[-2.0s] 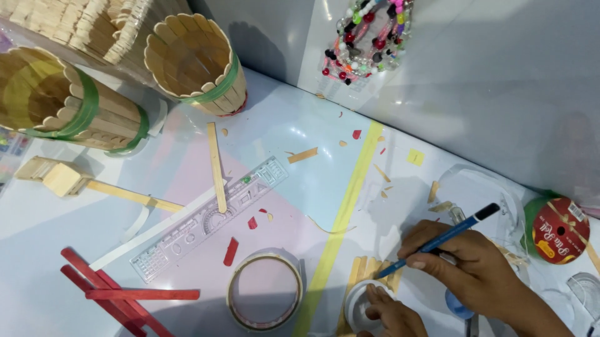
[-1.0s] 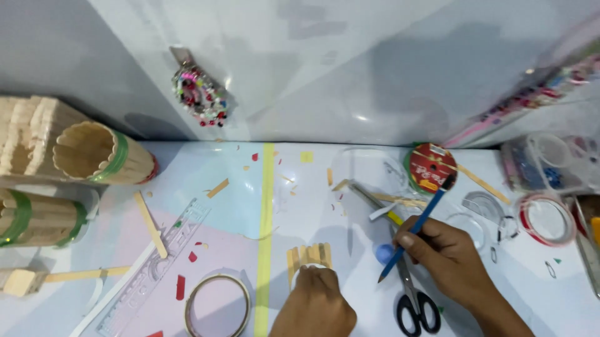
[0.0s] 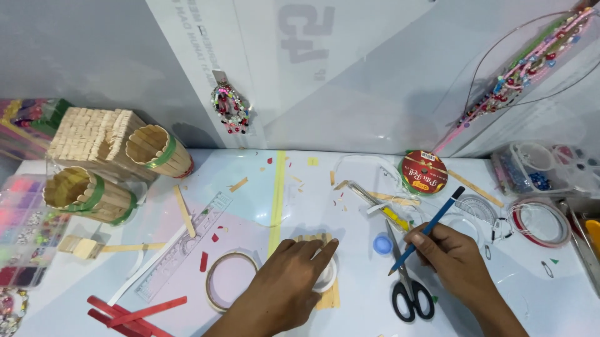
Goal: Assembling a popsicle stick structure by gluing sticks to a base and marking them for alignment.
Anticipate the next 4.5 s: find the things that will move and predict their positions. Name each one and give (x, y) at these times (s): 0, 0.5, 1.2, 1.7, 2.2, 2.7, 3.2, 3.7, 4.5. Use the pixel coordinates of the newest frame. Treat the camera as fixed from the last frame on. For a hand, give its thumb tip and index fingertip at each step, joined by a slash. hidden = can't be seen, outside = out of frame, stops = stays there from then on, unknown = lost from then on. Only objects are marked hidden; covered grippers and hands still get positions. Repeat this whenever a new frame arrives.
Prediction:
blue pencil: (427, 230) (431, 229) (453, 254) stops
round white plastic lid: (322, 275) (298, 237) (261, 217) stops
left hand: (313, 292)/(334, 242) (299, 262)/(306, 200) (261, 243)/(265, 188) (274, 241)/(278, 201) (287, 267)/(291, 235) (271, 254)/(296, 226) (288, 263)/(300, 228) (288, 281)/(294, 235) (299, 282)/(295, 243)
right hand: (415, 234)/(403, 239) (419, 233)/(410, 239) (433, 250)/(466, 272) (436, 237)/(446, 230) (350, 310)/(346, 262) (335, 314)/(332, 253) (333, 314)/(332, 252) (331, 309)/(331, 250) (325, 309)/(324, 256)

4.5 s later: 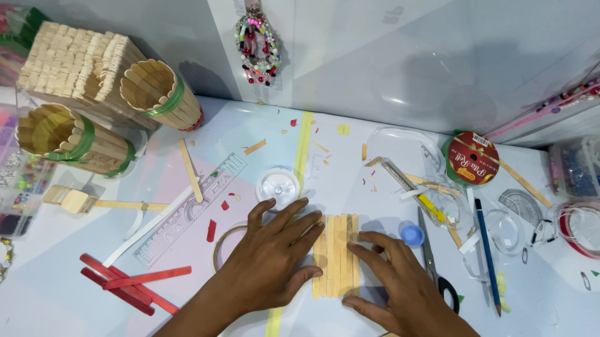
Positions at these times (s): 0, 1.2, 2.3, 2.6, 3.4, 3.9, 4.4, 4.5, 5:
plain wooden popsicle stick: hidden hidden hidden hidden hidden hidden outside (384, 285) (392, 235)
left hand: (321, 271)/(321, 227) (325, 278)/(325, 232) (324, 278)/(324, 225) (298, 236)/(301, 206) (276, 273)/(281, 258) (283, 258)/(288, 248) (309, 307)/(300, 277) (312, 315)/(303, 283) (319, 320)/(307, 295)
right hand: (344, 301)/(351, 245) (340, 301)/(336, 259) (365, 275)/(368, 234) (422, 246)/(419, 221) unknown

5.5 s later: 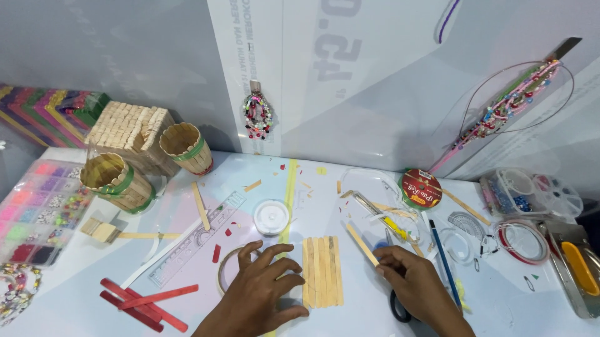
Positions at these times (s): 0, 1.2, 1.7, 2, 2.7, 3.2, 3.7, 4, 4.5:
plain wooden popsicle stick: (363, 245) (327, 242) stops
left hand: (307, 314)/(299, 286) (303, 248)/(305, 234) (298, 243)/(297, 241) stops
right hand: (379, 268)/(373, 256) (351, 245)/(344, 242) (344, 247)/(342, 238) stops

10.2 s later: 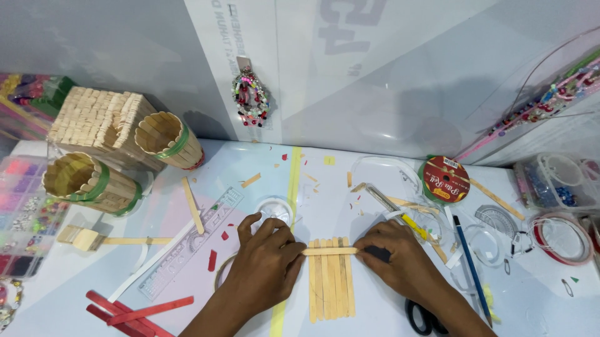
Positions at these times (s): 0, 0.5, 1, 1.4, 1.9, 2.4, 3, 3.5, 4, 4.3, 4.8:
left hand: (299, 254)/(297, 256) (298, 253)/(297, 257) (299, 253)/(297, 256) (299, 253)/(297, 256) (299, 252)/(297, 256) (299, 260)/(296, 264) stops

